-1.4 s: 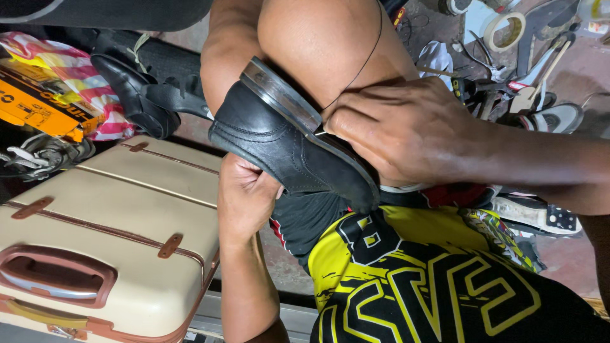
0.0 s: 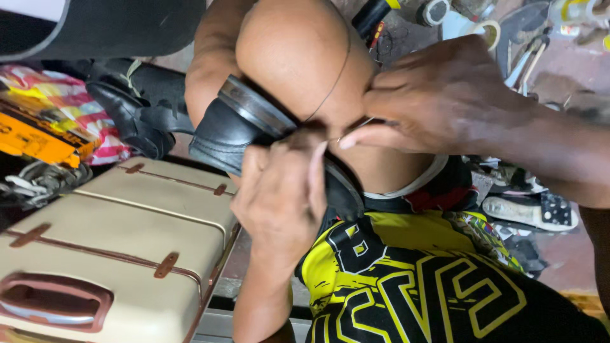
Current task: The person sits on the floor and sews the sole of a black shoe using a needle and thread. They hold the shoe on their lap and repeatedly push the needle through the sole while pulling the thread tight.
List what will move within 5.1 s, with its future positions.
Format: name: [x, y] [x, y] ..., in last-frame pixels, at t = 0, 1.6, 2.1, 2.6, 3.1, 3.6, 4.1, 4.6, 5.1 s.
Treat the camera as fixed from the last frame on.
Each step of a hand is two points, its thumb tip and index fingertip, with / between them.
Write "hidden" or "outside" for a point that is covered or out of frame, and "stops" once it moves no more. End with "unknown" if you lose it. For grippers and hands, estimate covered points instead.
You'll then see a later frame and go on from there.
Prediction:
black leather dress shoe: [255, 133] [274, 158] [279, 144] [265, 144] [266, 143] [275, 152] stops
wooden-handled stitching awl: [360, 126] hidden [369, 106] [326, 136] [329, 129] [363, 103] [305, 134] [394, 59] [326, 92]
black sewing thread: [335, 81] [316, 81] [329, 73] [327, 68] [327, 64] [310, 86] [340, 57] [344, 112] [338, 42]
left hand: [318, 144]/[313, 146] [316, 177]/[238, 134] [238, 175]/[238, 169] [242, 179]/[231, 203] [220, 170]/[214, 164] [264, 166]/[269, 168] [257, 165]/[250, 157] [269, 169]/[272, 169] [267, 164]/[259, 189]

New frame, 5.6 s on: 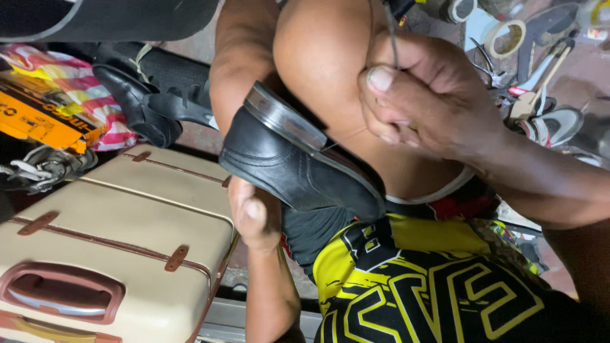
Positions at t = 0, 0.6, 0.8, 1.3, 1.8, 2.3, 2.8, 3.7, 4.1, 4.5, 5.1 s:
black leather dress shoe: [299, 160] [277, 208] [283, 218] [283, 216] [295, 197] [297, 177] [300, 167] [314, 170] [345, 161] [354, 147] [341, 155]
wooden-handled stitching awl: [396, 57] [341, 173] [326, 206] [293, 277] [327, 193] [332, 172] [334, 167] [393, 154] [423, 147] [433, 132] [415, 145]
black sewing thread: [367, 57] [374, 112] [386, 89] [396, 81] [353, 87] [353, 87] [353, 87] [366, 87] [405, 62] [422, 55] [301, 172]
left hand: [275, 177]/[275, 161] [226, 242]/[221, 189] [230, 244]/[230, 191] [239, 237]/[239, 194] [269, 211]/[275, 174] [295, 187]/[294, 167] [301, 181]/[291, 142] [162, 199]/[157, 198] [323, 171]/[314, 167] [262, 177]/[253, 175] [236, 189]/[261, 190]
right hand: [375, 77]/[391, 106] [460, 132]/[437, 117] [397, 231]/[377, 224] [330, 272]/[293, 276] [366, 196]/[335, 190] [361, 166]/[336, 166] [355, 165]/[333, 162] [365, 159]/[358, 154] [390, 153]/[386, 147] [404, 140]/[399, 131] [391, 154]/[381, 146]

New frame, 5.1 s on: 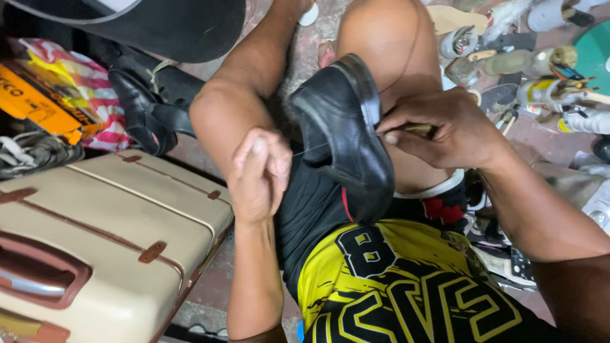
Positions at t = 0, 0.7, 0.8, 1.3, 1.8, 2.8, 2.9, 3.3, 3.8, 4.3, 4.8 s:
black leather dress shoe: [348, 133] [320, 138] [317, 135] [315, 134] [315, 139] [347, 169] [346, 163] [333, 182] [306, 172] [312, 170] [302, 166]
wooden-handled stitching awl: [410, 129] [353, 133] [350, 132] [346, 129] [414, 105] [395, 140] [393, 143] [398, 145] [406, 149] [417, 154] hidden
black sewing thread: [310, 151] [362, 78] [360, 80] [362, 83] [360, 97] [385, 92] [379, 90] [387, 84] [397, 75] [387, 80] [388, 78]
left hand: [257, 142]/[277, 150] [309, 151]/[309, 157] [308, 150]/[312, 155] [299, 152]/[298, 166] [280, 149]/[280, 145] [321, 181]/[320, 160] [317, 173]/[318, 153] [296, 181]/[308, 164] [263, 191]/[254, 174] [301, 178]/[298, 146] [280, 180]/[264, 154]
right hand: [390, 137]/[382, 128] [362, 136]/[354, 127] [360, 136]/[353, 128] [361, 135]/[358, 124] [404, 118]/[437, 102] [374, 144]/[356, 105] [367, 152]/[350, 122] [389, 142]/[367, 125] [325, 156]/[309, 129] [377, 166]/[372, 165] [319, 165]/[317, 155]

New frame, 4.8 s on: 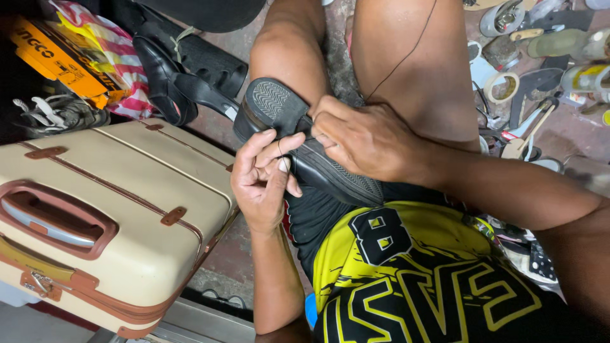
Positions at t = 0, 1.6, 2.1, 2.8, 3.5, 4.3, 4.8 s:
black leather dress shoe: [307, 148] [320, 136] [324, 126] [315, 119] [306, 123] [305, 124] [304, 134]
wooden-handled stitching awl: hidden hidden [344, 108] [352, 110] [360, 113] [354, 112] [377, 113]
black sewing thread: [405, 57] [414, 85] [336, 121] [405, 42] [402, 43] [392, 40] [383, 51]
left hand: [284, 161]/[268, 133] [346, 147]/[307, 97] [352, 149]/[295, 83] [334, 138]/[286, 80] [289, 144]/[284, 152] [303, 144]/[300, 132] [299, 150]/[294, 138]
right hand: [324, 148]/[322, 137] [481, 61]/[494, 26] [361, 99]/[363, 89] [355, 135]/[340, 109] [325, 154]/[323, 88] [326, 151]/[317, 92] [370, 146]/[364, 59]

